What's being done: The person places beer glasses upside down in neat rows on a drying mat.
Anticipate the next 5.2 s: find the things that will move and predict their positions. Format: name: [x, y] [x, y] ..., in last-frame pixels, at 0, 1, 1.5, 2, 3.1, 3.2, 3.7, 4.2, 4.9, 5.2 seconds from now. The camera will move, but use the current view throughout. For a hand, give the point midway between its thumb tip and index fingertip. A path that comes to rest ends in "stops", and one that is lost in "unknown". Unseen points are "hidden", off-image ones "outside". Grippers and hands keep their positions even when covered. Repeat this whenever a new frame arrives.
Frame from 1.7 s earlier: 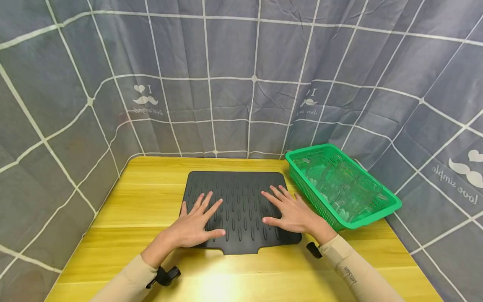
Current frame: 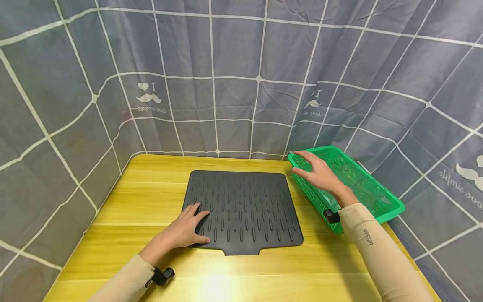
clear glass beer mug: [320, 174] [320, 174] [320, 174] [320, 174] [320, 170] [320, 168] [318, 160] [316, 156] [297, 158] [285, 163]
right hand: [291, 160] [315, 149] [315, 155] [314, 160] [314, 156] [314, 155] [317, 147] [321, 141] [305, 143] [294, 148]

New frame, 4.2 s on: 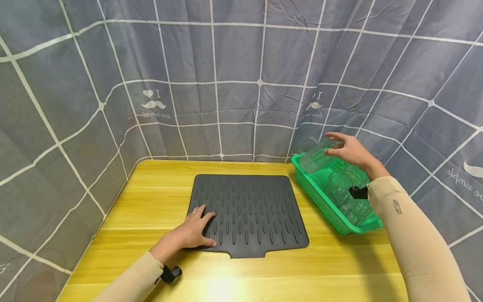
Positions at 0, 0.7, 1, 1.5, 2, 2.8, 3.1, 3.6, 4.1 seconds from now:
clear glass beer mug: [318, 157] [299, 159] [288, 163] [277, 169] [267, 175] [256, 181] [253, 183] [250, 186] [246, 188]
right hand: [322, 142] [307, 144] [295, 149] [287, 156] [278, 162] [269, 169] [267, 170] [265, 174] [259, 177]

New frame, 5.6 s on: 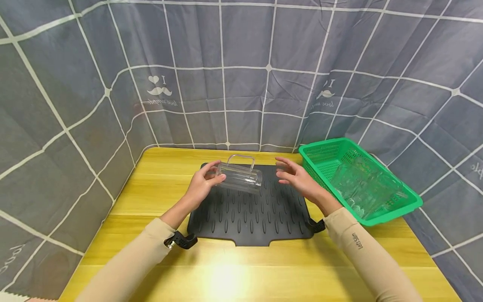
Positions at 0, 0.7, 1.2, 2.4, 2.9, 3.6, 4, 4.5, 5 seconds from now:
clear glass beer mug: [239, 178] [221, 172] [215, 168] [209, 164] [210, 164] stops
left hand: [220, 169] [206, 160] [205, 156] [205, 150] [209, 150] [214, 152] stops
right hand: [273, 164] [292, 159] [303, 159] [327, 164] [333, 169] [336, 173] [335, 173] [335, 171] [338, 164]

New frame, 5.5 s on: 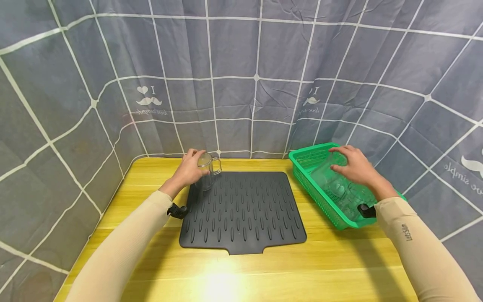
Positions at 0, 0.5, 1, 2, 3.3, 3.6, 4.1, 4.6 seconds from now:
clear glass beer mug: [328, 169] [322, 163] [317, 158] [305, 159] [282, 168] [278, 171] [270, 175] [264, 176]
left hand: [205, 161] [205, 160] [207, 161] [208, 163] [222, 162] [229, 168] [237, 171] [241, 172]
right hand: [328, 159] [326, 151] [320, 148] [308, 149] [291, 157] [288, 160] [282, 163] [277, 164]

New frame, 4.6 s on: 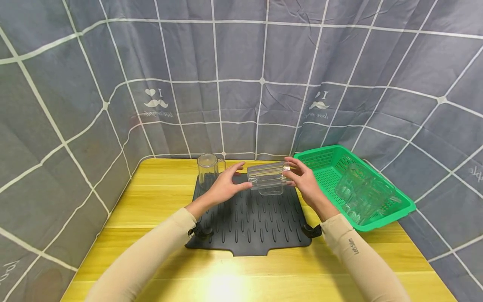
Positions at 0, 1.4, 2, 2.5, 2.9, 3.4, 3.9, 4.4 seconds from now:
clear glass beer mug: [269, 176] [255, 173] [243, 168] [240, 169] [240, 170] stops
left hand: [246, 173] [243, 165] [238, 158] [238, 157] [241, 159] [243, 161] stops
right hand: [281, 165] [275, 170] [278, 175] [281, 177] stops

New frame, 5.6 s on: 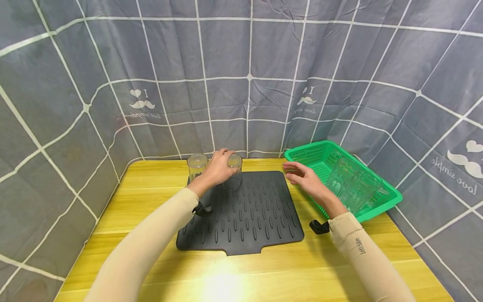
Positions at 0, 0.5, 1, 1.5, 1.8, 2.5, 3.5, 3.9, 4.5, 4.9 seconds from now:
clear glass beer mug: [340, 176] [340, 176] [340, 176] [340, 176] [340, 176] [340, 176] [339, 177] [337, 176] [332, 170] [328, 162]
right hand: [282, 169] [287, 166] [303, 159] [315, 155] [321, 153] [331, 154] [337, 164] [337, 163] [334, 155] [332, 147]

